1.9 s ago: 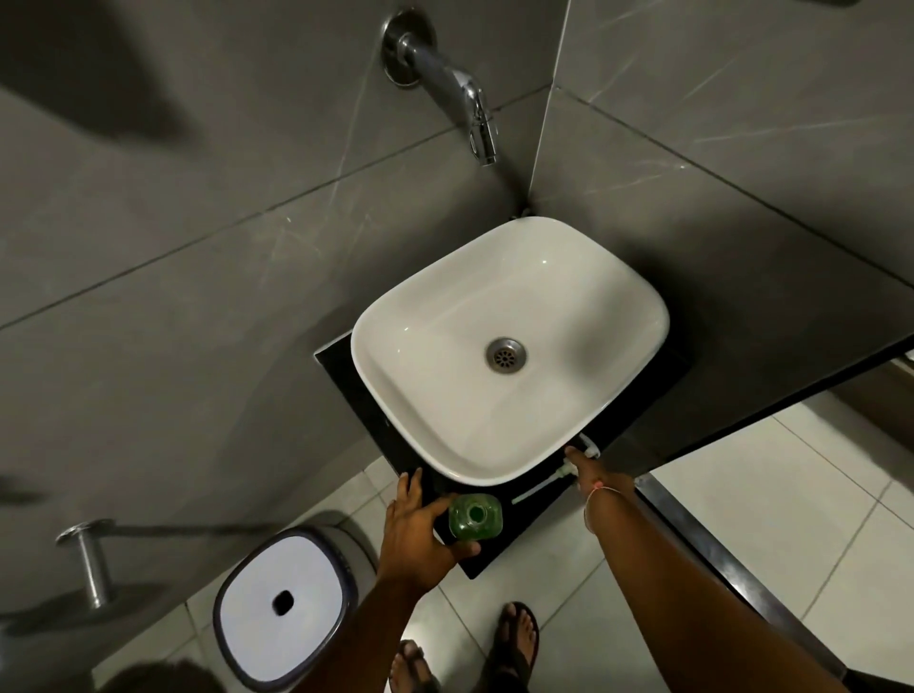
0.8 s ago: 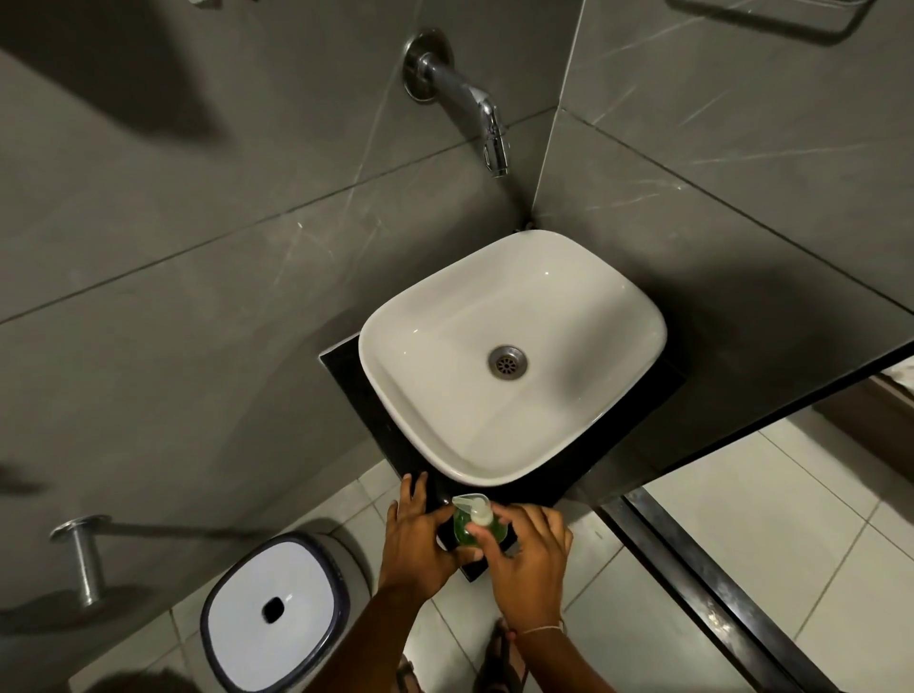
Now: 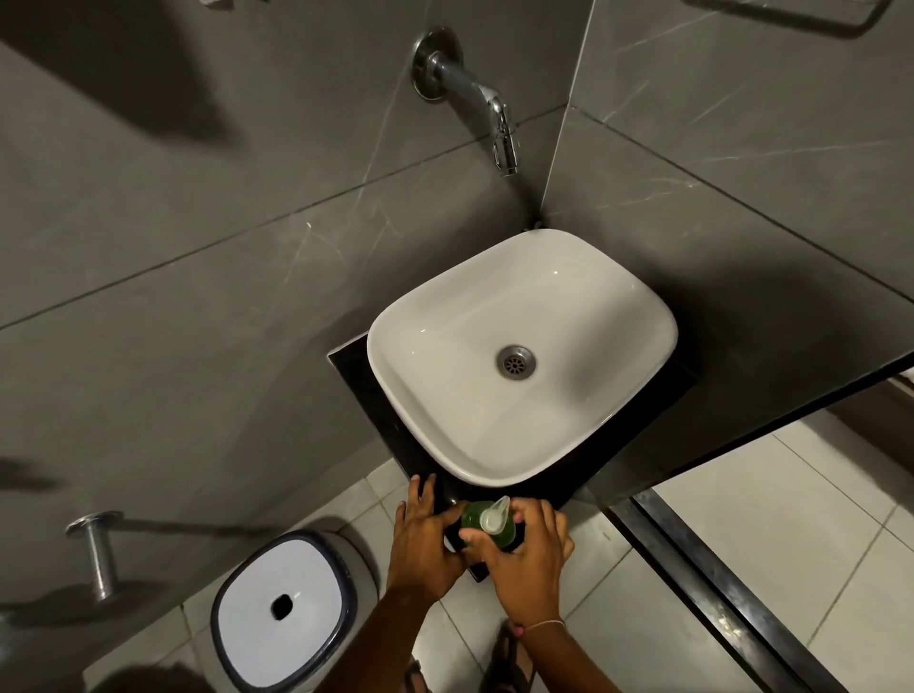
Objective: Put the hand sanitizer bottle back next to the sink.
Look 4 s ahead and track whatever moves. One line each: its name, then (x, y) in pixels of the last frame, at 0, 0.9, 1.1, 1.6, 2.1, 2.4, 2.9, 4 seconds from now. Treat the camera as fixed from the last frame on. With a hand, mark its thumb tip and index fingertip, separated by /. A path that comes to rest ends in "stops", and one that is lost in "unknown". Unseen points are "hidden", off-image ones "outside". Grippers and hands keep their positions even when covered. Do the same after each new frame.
right hand: (464, 530)/(497, 513) (454, 522)/(495, 522) (470, 528)/(490, 493) (476, 524)/(487, 502) (477, 529)/(488, 502) (467, 525)/(499, 524) (475, 528)/(490, 510) (475, 524)/(491, 507)

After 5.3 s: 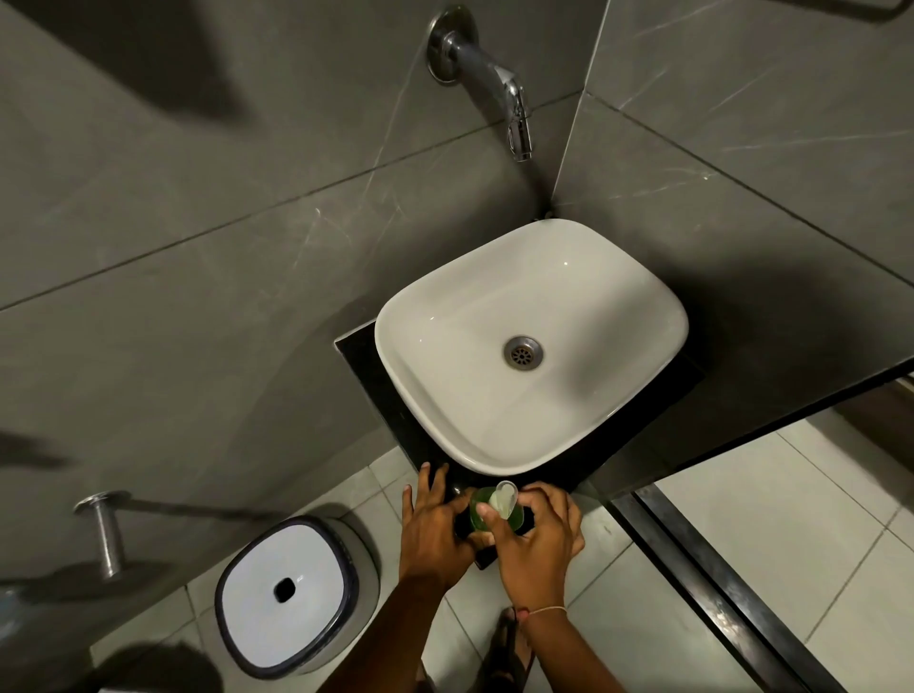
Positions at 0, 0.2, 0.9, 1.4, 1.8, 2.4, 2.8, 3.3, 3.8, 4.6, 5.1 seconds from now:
right hand: (482, 505)/(504, 504) (492, 513)/(495, 484) (495, 496)/(496, 481) (469, 509)/(505, 506) (482, 515)/(504, 497) (473, 513)/(500, 484) (470, 513)/(499, 484) (482, 518)/(499, 493) (472, 509)/(507, 502) (475, 509)/(502, 498) (476, 517)/(505, 505)

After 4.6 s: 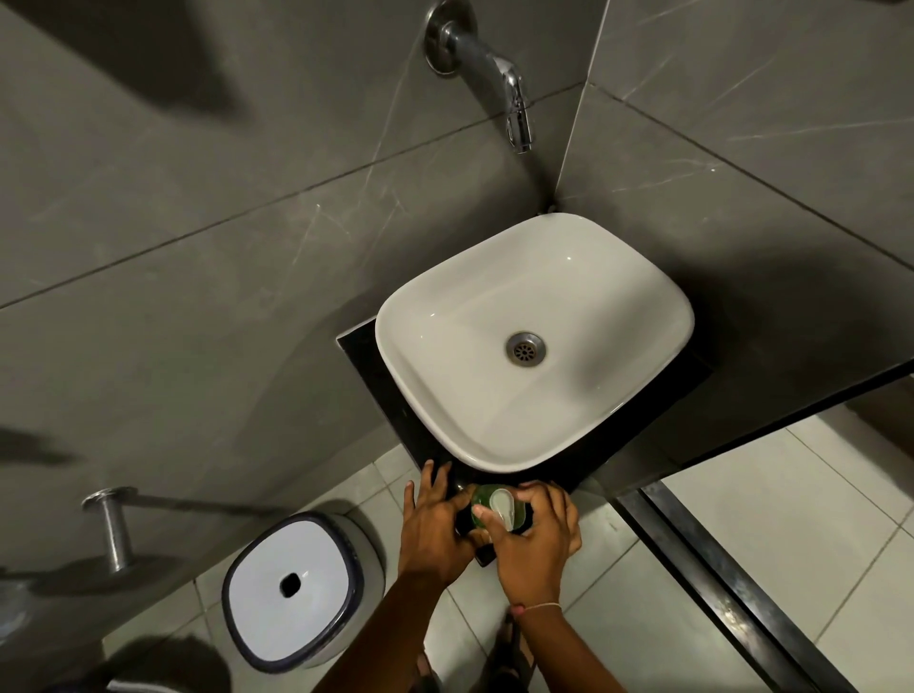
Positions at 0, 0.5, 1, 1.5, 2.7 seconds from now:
right hand: (475, 506)/(502, 496) (476, 515)/(506, 503) (475, 511)/(505, 500) (463, 507)/(502, 504) (502, 509)/(485, 481)

